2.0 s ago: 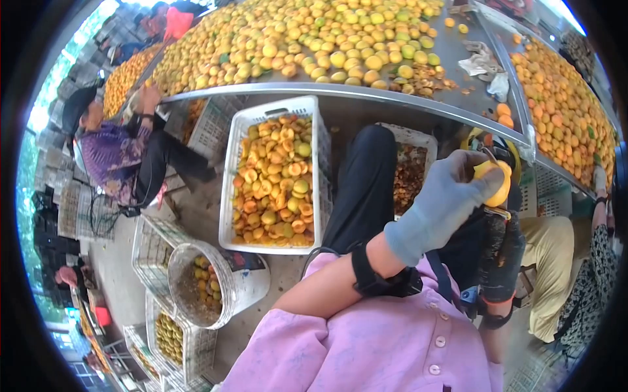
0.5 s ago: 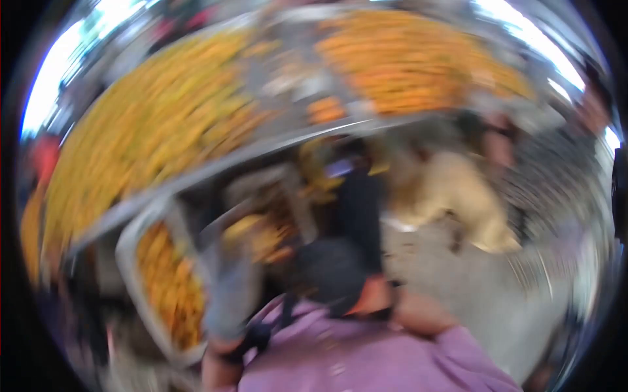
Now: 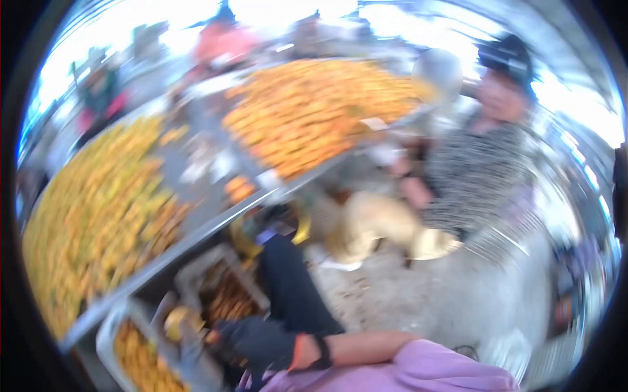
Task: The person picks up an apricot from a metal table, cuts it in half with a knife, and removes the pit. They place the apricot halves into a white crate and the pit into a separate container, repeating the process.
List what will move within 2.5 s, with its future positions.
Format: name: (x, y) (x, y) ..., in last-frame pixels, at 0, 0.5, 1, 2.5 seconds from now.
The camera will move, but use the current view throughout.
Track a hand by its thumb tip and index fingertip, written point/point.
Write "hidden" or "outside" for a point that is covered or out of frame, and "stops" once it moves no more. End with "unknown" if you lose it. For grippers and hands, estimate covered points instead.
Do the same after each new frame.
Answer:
yellow-orange apricot: (182, 323) (191, 299) (181, 288) (159, 287)
left hand: (178, 321)/(167, 302) (193, 300)/(193, 282) (180, 300)/(171, 275) (167, 294)/(149, 273)
right hand: (229, 348)/(218, 337) (229, 337)/(229, 325) (218, 328)/(216, 316) (215, 329)/(217, 321)

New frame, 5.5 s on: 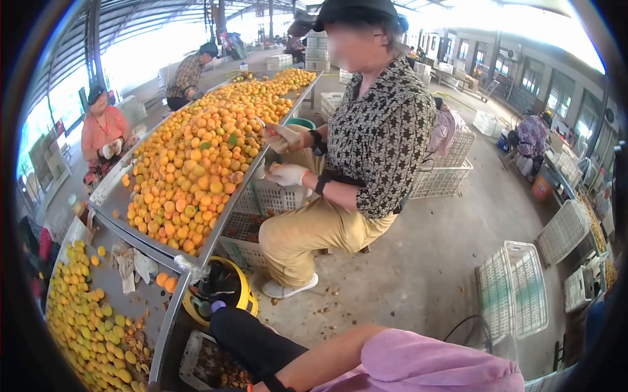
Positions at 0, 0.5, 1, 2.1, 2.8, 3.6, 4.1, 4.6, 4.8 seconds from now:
red-handled pitting knife: hidden hidden (140, 355) outside (118, 325) (133, 353) (135, 322) stops
yellow-orange apricot: hidden hidden outside hidden hidden hidden (133, 356) (140, 362) (139, 362)
left hand: outside/(148, 386) outside/(123, 380) outside outside (122, 379)/(127, 371) (127, 361)/(129, 357) (126, 345)/(130, 341) (139, 352)/(125, 344) (140, 353)/(124, 342)
right hand: outside outside/(139, 388) (149, 372)/(145, 369) outside (121, 335)/(117, 323) (143, 362)/(136, 350) (134, 333)/(133, 324) (133, 336)/(131, 330) (132, 334)/(129, 327)

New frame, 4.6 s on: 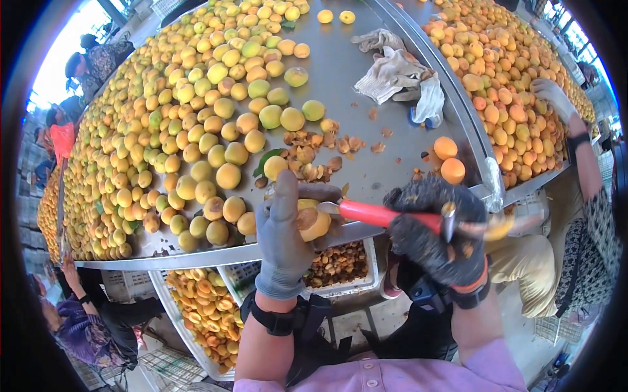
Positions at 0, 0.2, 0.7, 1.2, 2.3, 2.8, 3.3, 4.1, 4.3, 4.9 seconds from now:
red-handled pitting knife: (427, 220) (435, 215) (399, 219) (386, 186) (402, 189) (280, 187) (305, 145) (368, 149) (384, 133) (365, 136)
yellow-orange apricot: (311, 220) (316, 229) (305, 227) (307, 229) (301, 173) (267, 186) (239, 196) hidden hidden hidden
yellow apricot: (234, 209) (234, 209) (234, 209) (234, 209) (234, 209) (234, 209) (234, 209) (234, 209) (234, 209) (210, 198)
left hand: (329, 205)/(312, 169) (334, 214)/(320, 173) (307, 188)/(322, 188) (311, 193)/(327, 206) (288, 167)/(289, 143) (272, 182)/(248, 157) (256, 192)/(227, 165) (160, 308)/(143, 297) (181, 262)/(158, 245) (199, 185)/(207, 163)
right hand: (397, 224)/(403, 207) (402, 220)/(402, 198) (362, 220)/(359, 207) (369, 187)/(366, 171) (367, 195)/(366, 186) (281, 191)/(280, 175) (311, 157)/(310, 132) (350, 161)/(358, 142) (362, 153)/(372, 140) (349, 164)/(357, 133)

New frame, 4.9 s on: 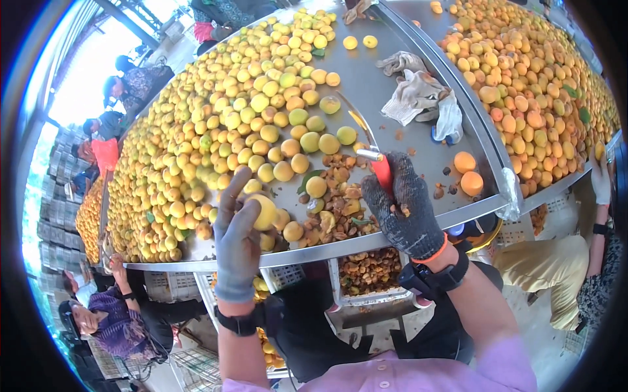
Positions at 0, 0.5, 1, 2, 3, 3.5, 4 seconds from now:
red-handled pitting knife: (378, 162) (338, 231) (335, 233) (309, 242) (341, 223) (338, 228) (348, 229)
yellow apricot: (260, 212) (322, 231) (319, 231) (293, 222) (316, 206) (312, 218) (323, 221)
left hand: (251, 202)/(256, 185) (334, 235)/(322, 215) (329, 227)/(316, 213) (284, 208)/(290, 201) (281, 208)/(315, 186) (291, 227)/(298, 197) (301, 213)/(315, 185)
right hand: (366, 185)/(372, 160) (337, 251)/(345, 237) (334, 252)/(346, 240) (317, 260)/(318, 256) (341, 248)/(346, 232) (348, 264)/(340, 233) (358, 261)/(354, 237)

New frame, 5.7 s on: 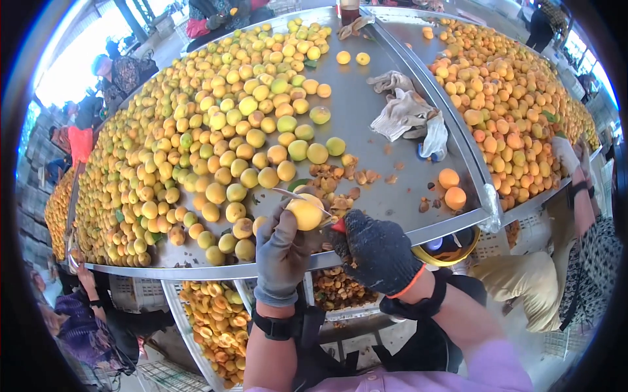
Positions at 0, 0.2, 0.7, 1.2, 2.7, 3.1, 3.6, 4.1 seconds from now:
red-handled pitting knife: (335, 222) (324, 228) (320, 232) (328, 223) (340, 199) (365, 207) stops
yellow apricot: (305, 212) (301, 212) (296, 228) (303, 211) (280, 210) (321, 233) hidden hidden
left hand: (283, 204)/(303, 192) (307, 199)/(315, 196) (303, 228)/(295, 220) (285, 214)/(300, 200) (269, 194)/(289, 187) (346, 248)/(327, 206) (334, 281)/(334, 239) (368, 374)/(368, 335)
right hand: (341, 250)/(346, 228) (337, 252)/(348, 234) (325, 267)/(320, 251) (337, 246)/(339, 230) (359, 224)/(359, 208) (324, 253)/(313, 215) (305, 296)/(313, 281) outside/(378, 383)

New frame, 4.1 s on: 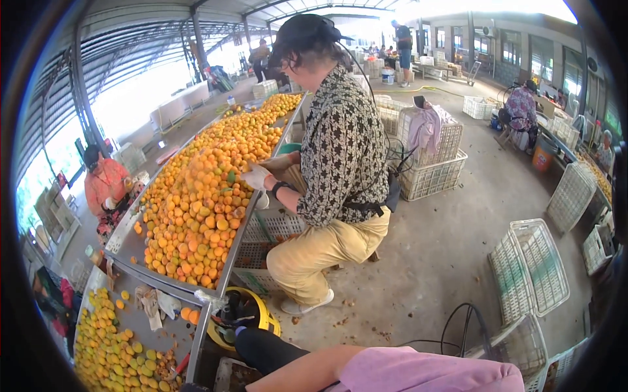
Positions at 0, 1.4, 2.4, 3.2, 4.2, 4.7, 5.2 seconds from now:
red-handled pitting knife: (181, 367) (181, 367) (186, 380) outside outside outside outside
right hand: outside outside (192, 390)/(185, 380) outside outside outside outside

